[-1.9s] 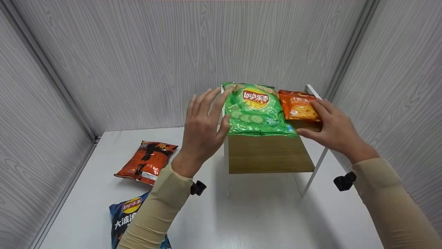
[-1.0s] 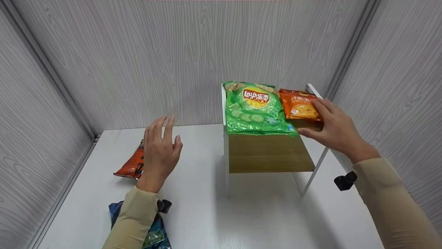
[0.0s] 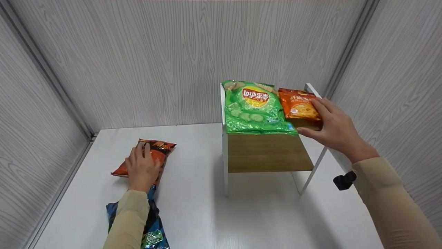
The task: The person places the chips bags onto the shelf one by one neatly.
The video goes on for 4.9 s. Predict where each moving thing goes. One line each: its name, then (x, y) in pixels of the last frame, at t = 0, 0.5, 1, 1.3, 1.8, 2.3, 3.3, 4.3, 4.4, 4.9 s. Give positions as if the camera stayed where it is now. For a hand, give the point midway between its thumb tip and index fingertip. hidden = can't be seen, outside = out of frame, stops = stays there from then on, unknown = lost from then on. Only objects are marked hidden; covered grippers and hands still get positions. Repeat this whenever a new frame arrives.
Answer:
red and black chips bag: (144, 160) (144, 159) (146, 159) (148, 158) (162, 156) (171, 158) (178, 161) (194, 158) (194, 157) (191, 159)
left hand: (151, 149) (154, 156) (157, 164) (159, 166) (172, 167) (179, 170) (182, 166) (185, 158) (183, 157) (176, 157)

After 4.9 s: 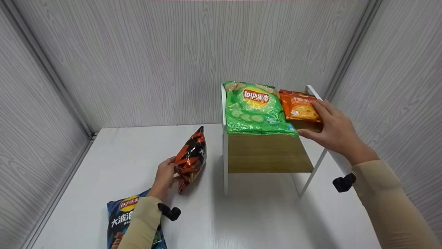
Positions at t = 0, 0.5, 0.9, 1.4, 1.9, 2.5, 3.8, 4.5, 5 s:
red and black chips bag: (191, 158) (190, 166) (186, 171) (186, 172) (183, 173) (182, 174) (183, 172) (182, 169) (183, 165)
left hand: (176, 157) (173, 169) (165, 169) (183, 156) (200, 172) (196, 179) (194, 176) (187, 170) (184, 165)

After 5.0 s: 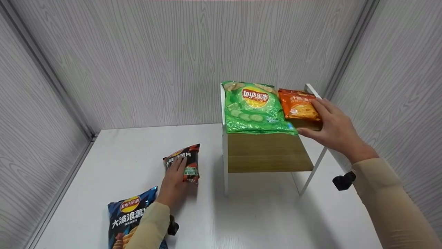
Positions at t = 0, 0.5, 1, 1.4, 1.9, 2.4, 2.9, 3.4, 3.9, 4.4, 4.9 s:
red and black chips bag: (184, 165) (185, 162) (184, 157) (183, 155) (181, 156) (179, 162) (179, 175) (191, 181) (221, 181) (249, 183) (261, 179)
left hand: (184, 165) (182, 161) (179, 159) (176, 156) (171, 154) (169, 157) (167, 165) (180, 172) (210, 175) (238, 184) (253, 183)

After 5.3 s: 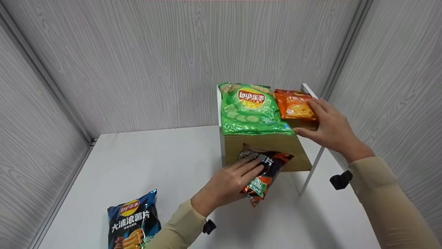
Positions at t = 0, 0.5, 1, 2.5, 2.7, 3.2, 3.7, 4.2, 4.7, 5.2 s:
red and black chips bag: (262, 172) (265, 165) (267, 162) (283, 153) (284, 153) stops
left hand: (255, 177) (265, 171) (275, 169) (292, 154) (293, 153) (296, 152) (298, 152) (290, 156) (284, 168) (265, 181)

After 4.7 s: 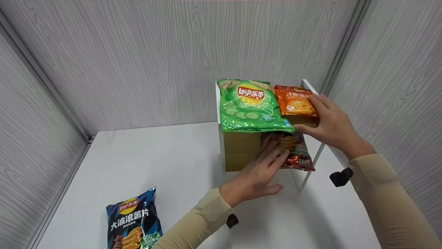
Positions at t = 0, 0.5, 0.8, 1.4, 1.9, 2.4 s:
left hand: (284, 165) (265, 179) (250, 188) (202, 185) (159, 187) (140, 204)

